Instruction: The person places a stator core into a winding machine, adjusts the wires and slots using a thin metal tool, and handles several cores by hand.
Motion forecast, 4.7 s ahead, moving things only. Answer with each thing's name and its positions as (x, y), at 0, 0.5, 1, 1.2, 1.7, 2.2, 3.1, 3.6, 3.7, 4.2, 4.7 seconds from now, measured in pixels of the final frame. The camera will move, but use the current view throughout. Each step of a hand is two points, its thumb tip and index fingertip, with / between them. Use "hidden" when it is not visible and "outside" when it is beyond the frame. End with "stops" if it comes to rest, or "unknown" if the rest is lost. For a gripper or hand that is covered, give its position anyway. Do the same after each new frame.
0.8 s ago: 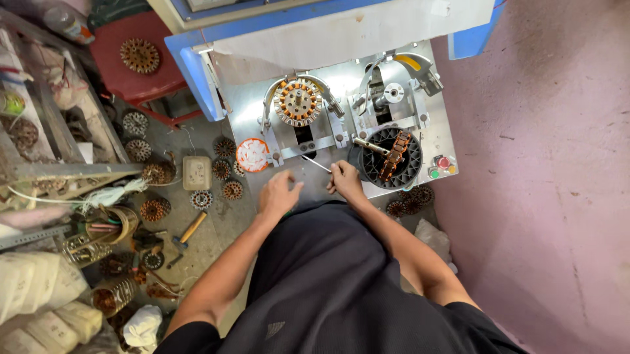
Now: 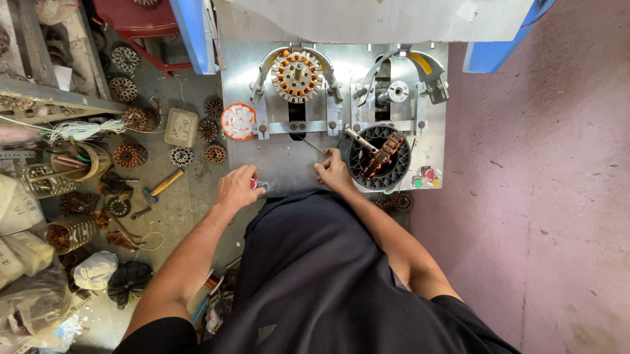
left hand: (265, 192)/(254, 178) (279, 181)/(275, 165) (343, 132)/(331, 115) (327, 107)/(275, 83) (325, 95)/(271, 67) (313, 103)/(267, 70) (396, 171)/(394, 146) (370, 166)/(378, 147) (369, 167)/(378, 148) (371, 169)/(380, 152) (340, 159)/(339, 157)
right hand: (317, 164)/(326, 152) (352, 197)/(350, 184) (398, 180)/(412, 162) (393, 181)/(406, 169) (393, 183)/(402, 171) (392, 182)/(399, 170) (389, 184)/(396, 172) (392, 189)/(401, 173) (393, 190)/(401, 174) (398, 185)/(415, 169) (373, 183)/(397, 162)

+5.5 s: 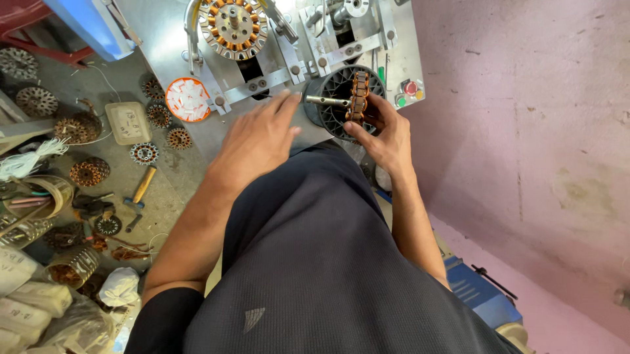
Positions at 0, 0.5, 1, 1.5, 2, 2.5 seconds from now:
copper-wound stator core with long shaft: (358, 98) (360, 97) (375, 97) (386, 100) stops
left hand: (293, 134)/(293, 99) (334, 98)/(333, 95) (236, 152)/(235, 123) (362, 123)/(368, 121) (351, 106)/(354, 109) (377, 70)/(379, 79)
right hand: (348, 125)/(368, 94) (370, 100)/(372, 91) (347, 125)/(342, 116) (368, 150)/(366, 142) (404, 113)/(407, 109) (404, 96)/(402, 93)

